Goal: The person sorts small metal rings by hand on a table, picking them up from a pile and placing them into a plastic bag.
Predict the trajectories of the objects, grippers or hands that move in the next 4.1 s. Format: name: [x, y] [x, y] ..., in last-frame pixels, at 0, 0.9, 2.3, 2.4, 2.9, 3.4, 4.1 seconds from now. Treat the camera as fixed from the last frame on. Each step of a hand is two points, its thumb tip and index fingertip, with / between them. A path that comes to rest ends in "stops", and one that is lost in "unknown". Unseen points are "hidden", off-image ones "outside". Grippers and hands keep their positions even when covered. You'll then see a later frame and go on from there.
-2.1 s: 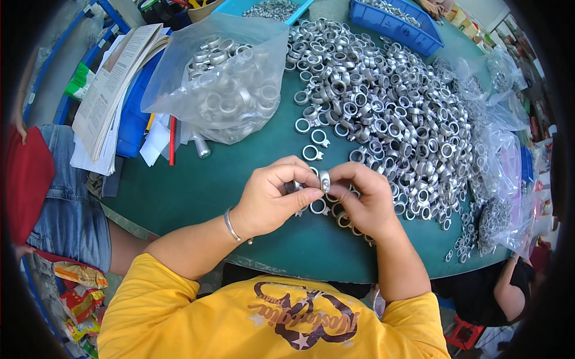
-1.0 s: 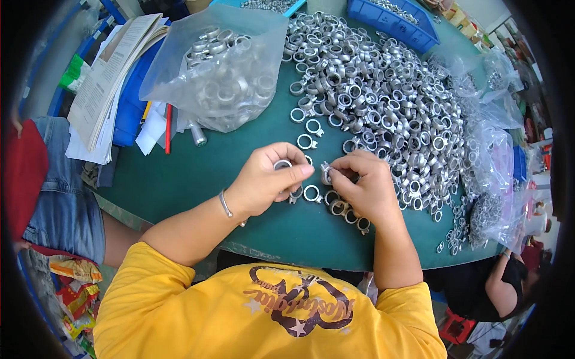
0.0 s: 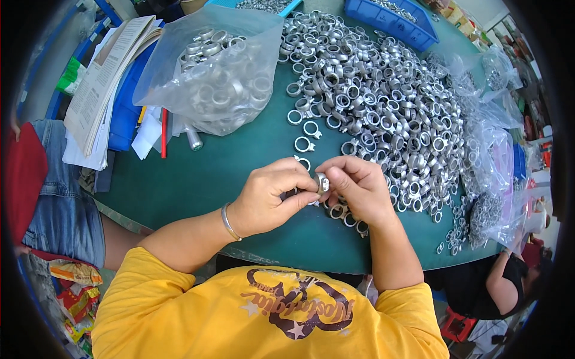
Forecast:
silver metal ring: [323, 184] [277, 169] [288, 190] [289, 186] hidden hidden hidden
silver metal ring: [303, 165] [320, 165] [311, 176] [309, 171] [275, 173] [284, 178] [279, 173]
silver metal ring: [303, 144] [303, 144] [303, 144] [303, 144] [310, 153] [320, 169] [322, 171]
left hand: [313, 197]/[314, 190] [306, 169]/[304, 167] [305, 166]/[313, 169] [299, 160]/[310, 159] [289, 142]/[291, 149] [310, 184]/[311, 175] [307, 177]/[309, 167]
right hand: [328, 170]/[318, 170] [323, 166]/[322, 163] [319, 190]/[329, 168] [326, 173]/[331, 160] [318, 165]/[317, 157] [324, 180]/[331, 159] [323, 179]/[335, 170]

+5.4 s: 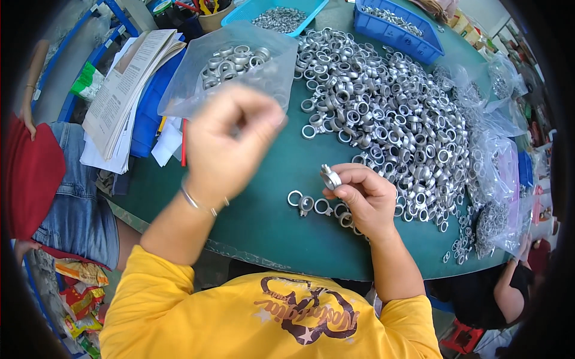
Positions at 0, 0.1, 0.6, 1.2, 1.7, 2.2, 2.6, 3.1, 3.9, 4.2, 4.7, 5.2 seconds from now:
silver metal ring: [331, 178] [329, 179] [326, 185] [291, 189] hidden hidden hidden hidden hidden hidden hidden hidden
silver metal ring: [322, 206] [322, 206] [322, 206] [322, 206] [335, 193] [328, 187] [327, 188] [327, 183] [283, 177] [288, 178] [292, 189] [294, 186]
silver metal ring: [306, 205] [306, 205] [306, 205] [306, 205] [306, 205] [306, 205] [306, 205] [306, 205] [301, 206] [331, 181] [323, 183] [330, 184]
left hand: [279, 116]/[273, 112] [305, 171]/[301, 164] [316, 196]/[318, 188] [301, 159]/[314, 171] [319, 188]/[320, 195] [320, 198]/[321, 192] [319, 197]/[322, 191] [316, 188]/[318, 184] [294, 150]/[297, 156] [313, 178]/[311, 181] [319, 197]/[318, 189] [318, 194]/[319, 185]
right hand: [333, 189]/[335, 181] [328, 194]/[334, 184] [342, 176]/[338, 169] [333, 196]/[338, 185] [336, 188]/[334, 185] [337, 185]/[334, 175] [329, 200]/[341, 173] [325, 197]/[341, 171] [316, 207]/[311, 197] [326, 194]/[339, 186] [345, 180]/[340, 170] [332, 196]/[337, 174]

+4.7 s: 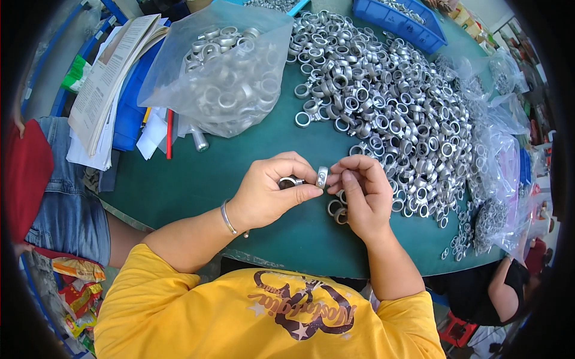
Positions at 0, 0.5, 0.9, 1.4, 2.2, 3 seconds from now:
silver metal ring: [287, 183] [289, 179] [282, 174] [273, 168] hidden hidden
silver metal ring: [322, 177] [329, 178] [326, 176] [299, 145] [283, 175] [287, 182]
silver metal ring: hidden hidden hidden [287, 191] [319, 175] [321, 177]
left hand: [317, 192]/[316, 183] [316, 188]/[317, 179] [313, 178]/[320, 175] [284, 145]/[295, 136] [310, 175]/[312, 179] [315, 192]/[312, 179]
right hand: [345, 173]/[340, 163] [330, 191]/[337, 167] [322, 191]/[348, 167] [306, 202]/[305, 193] [324, 184]/[327, 177] [322, 190]/[339, 167]

